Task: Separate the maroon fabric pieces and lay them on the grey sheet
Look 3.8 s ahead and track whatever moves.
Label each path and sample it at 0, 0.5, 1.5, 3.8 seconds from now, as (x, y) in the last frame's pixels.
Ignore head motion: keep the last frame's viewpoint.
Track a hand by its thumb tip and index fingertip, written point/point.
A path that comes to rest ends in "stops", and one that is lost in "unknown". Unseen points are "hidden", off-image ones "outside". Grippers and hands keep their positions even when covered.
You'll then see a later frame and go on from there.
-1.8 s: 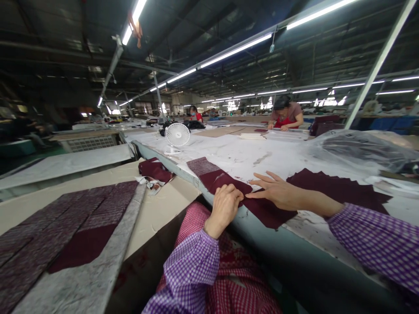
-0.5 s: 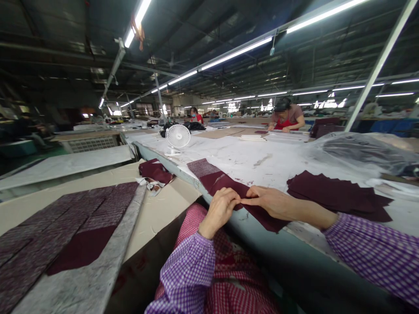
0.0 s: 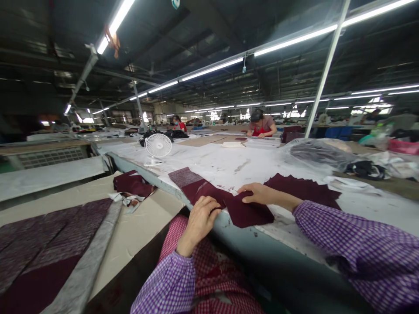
maroon fabric piece: (250, 211) (290, 192) hidden hidden
maroon fabric piece: (215, 194) (211, 191) (220, 197) (226, 196)
left hand: (220, 209)/(222, 209) (209, 202)/(212, 204) (221, 208)/(225, 199) (213, 180)/(217, 184)
right hand: (243, 198)/(237, 190) (274, 170)/(272, 168) (229, 199)/(233, 204) (242, 197)/(235, 196)

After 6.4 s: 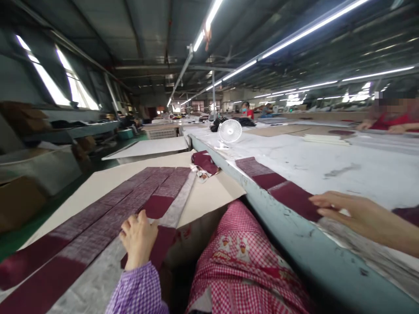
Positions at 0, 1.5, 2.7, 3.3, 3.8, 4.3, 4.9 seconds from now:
maroon fabric piece: hidden (341, 253) (347, 243) (347, 245) stops
maroon fabric piece: (156, 246) (171, 232) stops
left hand: (157, 219)/(147, 212) (301, 225)/(324, 201) (330, 209)/(336, 212) (332, 210)/(337, 214) (329, 210)/(337, 216) (331, 212)/(340, 219) (331, 213)/(340, 219)

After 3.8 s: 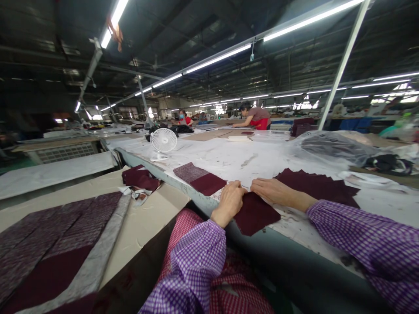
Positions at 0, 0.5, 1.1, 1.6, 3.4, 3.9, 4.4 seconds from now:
maroon fabric piece: (255, 215) (256, 215) (256, 215) (252, 213) (258, 199) (299, 186) hidden
left hand: (242, 193)/(247, 195) (243, 194)/(249, 197) (243, 195)/(249, 196) (231, 197)/(235, 198) (214, 193)/(214, 190) (206, 186)/(210, 187) (201, 184)/(204, 184)
right hand: (255, 191)/(255, 194) (256, 192)/(255, 195) (254, 193)/(249, 196) (256, 196)/(245, 198) (258, 188)/(260, 190) (292, 159)/(289, 160) unknown

